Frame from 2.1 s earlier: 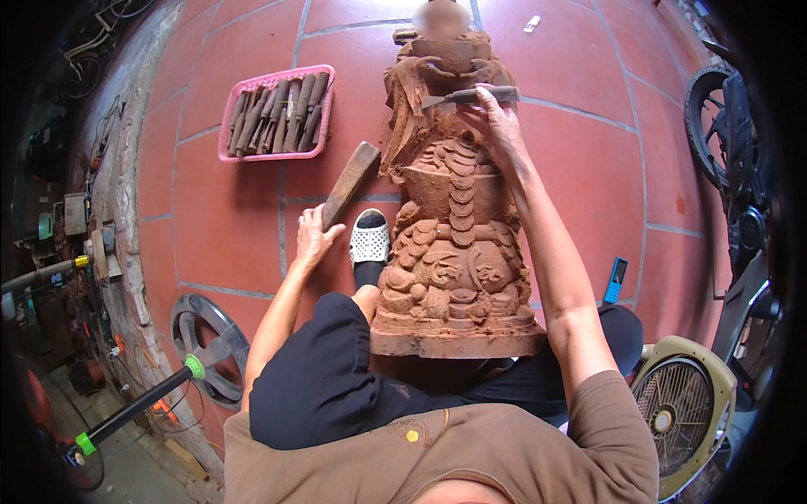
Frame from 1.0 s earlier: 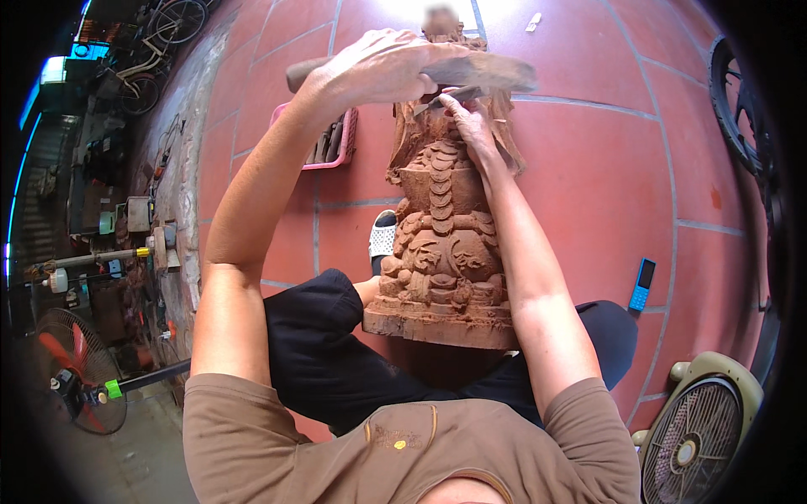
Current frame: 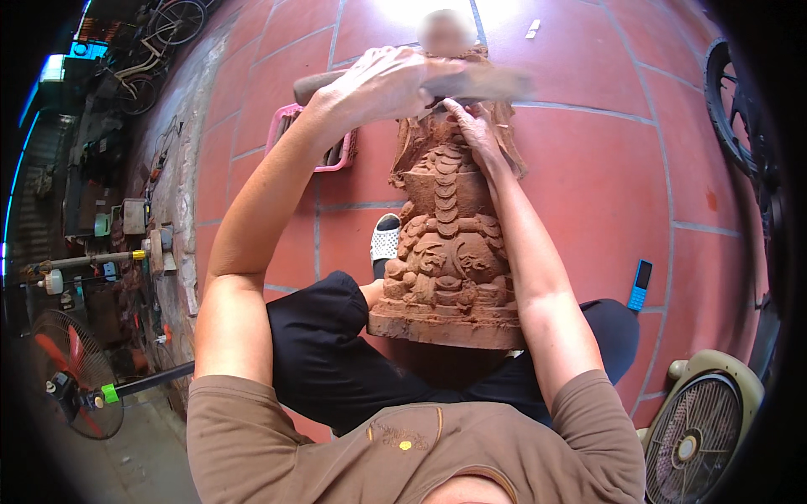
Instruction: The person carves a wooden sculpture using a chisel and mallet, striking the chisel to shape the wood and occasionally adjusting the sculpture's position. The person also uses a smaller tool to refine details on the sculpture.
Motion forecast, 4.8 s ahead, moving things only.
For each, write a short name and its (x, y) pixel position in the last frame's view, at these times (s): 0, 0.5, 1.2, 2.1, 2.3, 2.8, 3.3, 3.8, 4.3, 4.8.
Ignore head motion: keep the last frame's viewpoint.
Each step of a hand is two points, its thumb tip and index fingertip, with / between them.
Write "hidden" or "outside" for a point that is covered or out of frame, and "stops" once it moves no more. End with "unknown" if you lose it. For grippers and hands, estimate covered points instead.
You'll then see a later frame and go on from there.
long flat wooden mallet: (414, 86) (341, 72) (332, 142) (336, 151) (332, 149) (320, 142) (339, 136) (345, 114) (329, 136) (331, 153)
carving chisel: (450, 102) (460, 85) (393, 94) (386, 104) (387, 104) (465, 77) (429, 81) (419, 83) (448, 74) (440, 106)
left hand: (415, 92)/(459, 65) (344, 83)/(342, 40) (336, 154)/(321, 132) (341, 155)/(321, 133) (343, 154)/(320, 133) (329, 153)/(311, 133) (348, 157)/(328, 126) (353, 145)/(332, 106) (339, 159)/(320, 127) (337, 172)/(324, 145)
right hand: (444, 102)/(447, 100) (445, 89)/(443, 85) (387, 108)/(396, 91) (388, 115)/(391, 101) (389, 115)/(394, 103) (453, 93)/(457, 81) (419, 95)/(422, 84) (410, 97)/(413, 85) (431, 86)/(434, 79) (422, 109)/(430, 103)

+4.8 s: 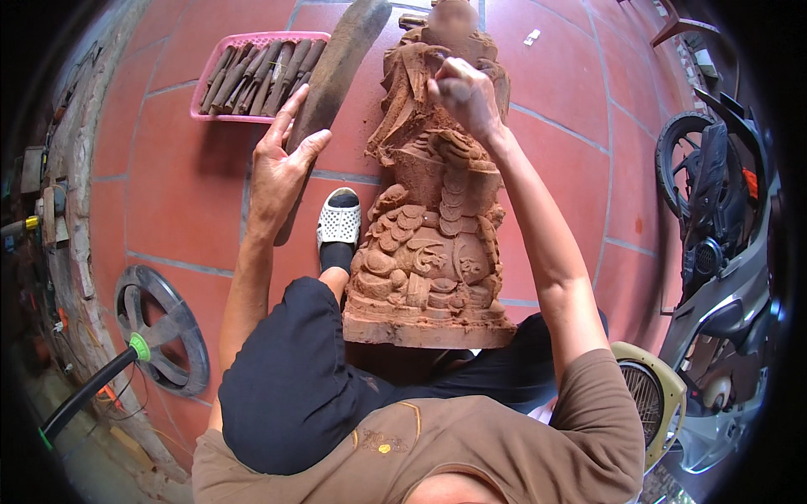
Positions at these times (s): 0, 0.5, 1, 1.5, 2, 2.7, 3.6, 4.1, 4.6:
long flat wooden mallet: (320, 106) (317, 112) (316, 129) (309, 137) (310, 139) (310, 142) (312, 146) stops
carving chisel: (454, 86) (455, 65) (480, 61) (451, 115) (449, 87) (457, 81) (479, 105) (472, 129) (469, 120)
left hand: (328, 135)/(309, 92) (324, 137)/(305, 98) (326, 149)/(307, 106) (318, 155)/(301, 118) (320, 159)/(302, 120) (319, 160)/(302, 123) (321, 163)/(304, 127) (321, 163)/(304, 127) (327, 166)/(311, 129)
right hand: (431, 82)/(443, 79) (436, 60)/(448, 60) (449, 64)/(459, 67) (429, 113)/(440, 115) (429, 95)/(437, 89) (442, 98)/(447, 95) (461, 108)/(466, 103) (460, 134)/(461, 127) (456, 125)/(458, 119)

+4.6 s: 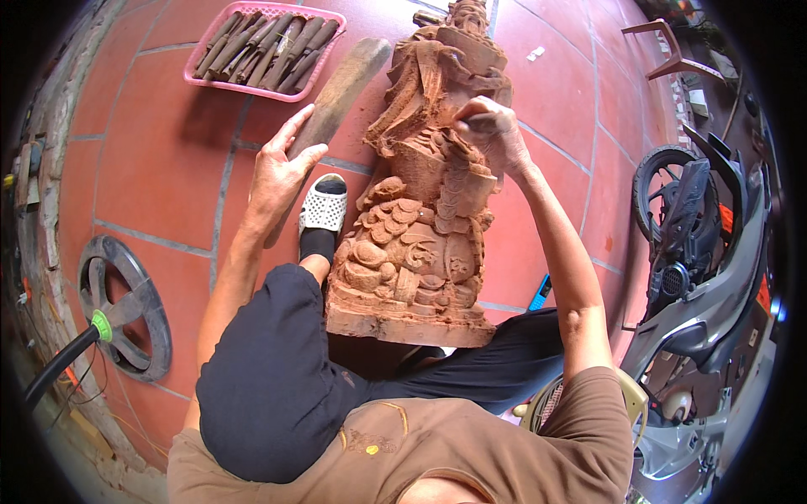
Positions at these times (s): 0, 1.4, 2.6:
long flat wooden mallet: (317, 131) (319, 135) (314, 107)
carving chisel: (472, 123) (459, 126) (405, 73)
left hand: (327, 148)/(315, 108) (329, 151)/(320, 108) (318, 132)/(300, 85)
right hand: (458, 126)/(461, 121) (440, 130)/(444, 121) (395, 94)/(409, 76)

